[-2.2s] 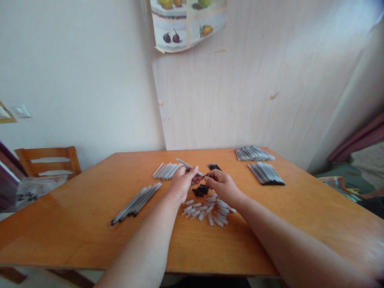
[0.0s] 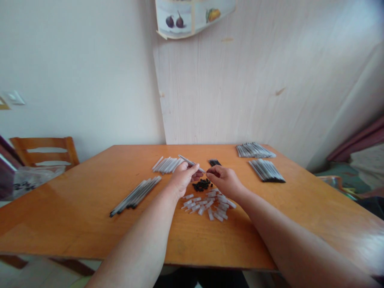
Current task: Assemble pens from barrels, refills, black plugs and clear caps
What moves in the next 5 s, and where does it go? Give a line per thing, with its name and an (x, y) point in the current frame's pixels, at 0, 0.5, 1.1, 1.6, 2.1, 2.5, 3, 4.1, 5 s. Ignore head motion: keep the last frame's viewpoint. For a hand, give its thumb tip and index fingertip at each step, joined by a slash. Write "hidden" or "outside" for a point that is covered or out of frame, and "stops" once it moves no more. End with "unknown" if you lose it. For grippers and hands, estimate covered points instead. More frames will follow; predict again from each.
translucent pen barrel: (191, 163) (175, 160) (176, 162) (183, 164) (169, 157) (167, 152) (166, 158) (159, 163) (158, 163)
thin ink refill: (205, 172) (200, 165) (222, 167) (222, 167) (221, 166) (221, 166) (221, 166) hidden hidden
left hand: (200, 165)/(198, 167) (182, 157)/(181, 161) (186, 163)/(183, 166) (186, 169)/(184, 173) (173, 166)/(173, 165) (168, 161)/(167, 160) (163, 167)/(162, 168) (155, 172)/(155, 173) (156, 189)/(155, 192)
right hand: (209, 175)/(208, 177) (216, 171)/(215, 174) (231, 171)/(231, 174) (229, 174)/(229, 175) (230, 168)/(230, 172) (231, 166)/(230, 168) stops

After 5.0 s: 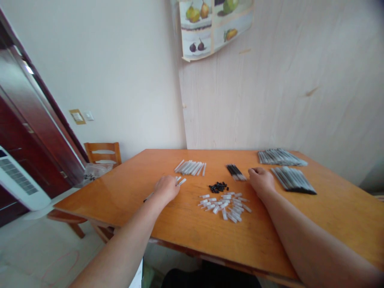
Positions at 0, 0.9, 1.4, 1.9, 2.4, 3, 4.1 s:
translucent pen barrel: (170, 184) (222, 175) (224, 174) (208, 168) (203, 168) (202, 171) (206, 168)
clear pen cap: hidden (230, 171) (232, 168) (240, 167) (240, 183) hidden hidden
left hand: (178, 186)/(177, 189) (224, 177)/(224, 179) (226, 174)/(226, 182) (209, 168)/(211, 174) (204, 168)/(206, 172) (204, 172)/(205, 169) (210, 169)/(208, 168)
right hand: (251, 171)/(250, 174) (231, 165)/(231, 172) (233, 163)/(235, 171) (241, 165)/(243, 171) (244, 188)/(243, 189) (236, 180)/(237, 183) (220, 179)/(222, 185)

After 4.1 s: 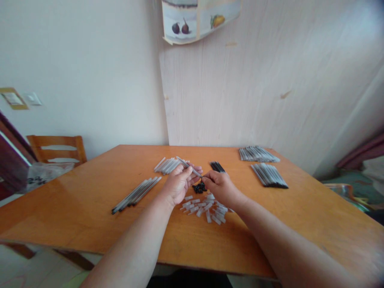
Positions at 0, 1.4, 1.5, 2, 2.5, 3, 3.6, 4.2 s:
black pen tip: (202, 178) (202, 177) (202, 178) (202, 177) (202, 178) (202, 177) (200, 186) hidden
right hand: (204, 179)/(206, 186) (203, 180)/(204, 185) (202, 180)/(204, 182) (203, 180)/(204, 183) (204, 180)/(204, 184) (203, 181)/(204, 182) (203, 187)/(201, 186) (204, 181)/(202, 183)

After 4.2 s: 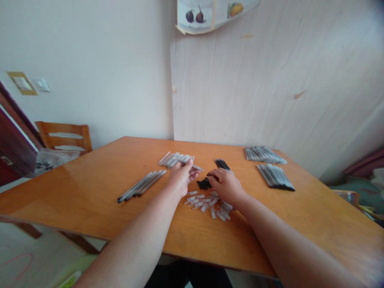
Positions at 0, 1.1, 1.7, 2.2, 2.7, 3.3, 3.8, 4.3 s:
translucent pen barrel: (190, 166) (172, 158) (177, 164) (180, 165) (176, 159) (172, 154) (167, 155) (168, 155)
thin ink refill: hidden (227, 158) (228, 166) (228, 166) (228, 167) (228, 167) hidden hidden
left hand: (194, 159)/(192, 164) (179, 155)/(179, 159) (180, 159)/(181, 162) (189, 165)/(185, 166) unknown
right hand: (210, 177)/(207, 179) (235, 166)/(235, 170) (234, 172)/(235, 175) (236, 171)/(235, 174) (238, 168)/(236, 171) stops

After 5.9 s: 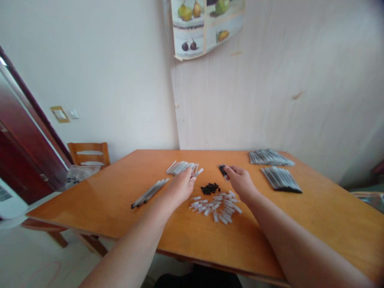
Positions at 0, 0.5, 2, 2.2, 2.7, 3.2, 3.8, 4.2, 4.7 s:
translucent pen barrel: (192, 177) (213, 176) (195, 173) (198, 171) (202, 169) stops
clear pen cap: (200, 171) (222, 173) (220, 195) hidden hidden hidden hidden hidden hidden
black pen tip: hidden hidden (200, 186) (204, 184) (212, 180) stops
left hand: (194, 179)/(193, 179) (218, 178)/(217, 181) (198, 167)/(199, 167) (199, 167)/(200, 166) (205, 168)/(204, 166) (206, 169)/(204, 170) stops
right hand: (226, 167)/(224, 174) (222, 166)/(224, 174) (221, 193)/(221, 195) (217, 184)/(219, 188) (211, 183)/(216, 191) (212, 182)/(215, 184) stops

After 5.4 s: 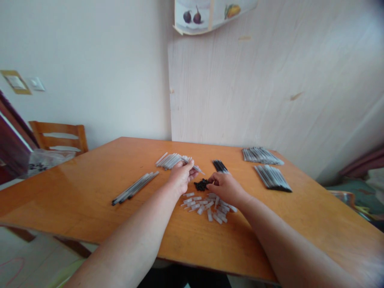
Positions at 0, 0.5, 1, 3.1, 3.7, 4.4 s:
translucent pen barrel: (191, 165) (192, 165) (192, 164) (174, 155) (164, 156) (164, 157)
thin ink refill: hidden hidden (204, 173) (226, 168) stops
left hand: (195, 160)/(193, 162) (196, 161)/(194, 162) (198, 162)/(196, 164) (174, 164)/(175, 162) (170, 165)/(170, 162) (172, 164)/(172, 160)
right hand: (210, 186)/(210, 186) (209, 188)/(209, 186) (208, 177)/(209, 182) (233, 172)/(234, 177) stops

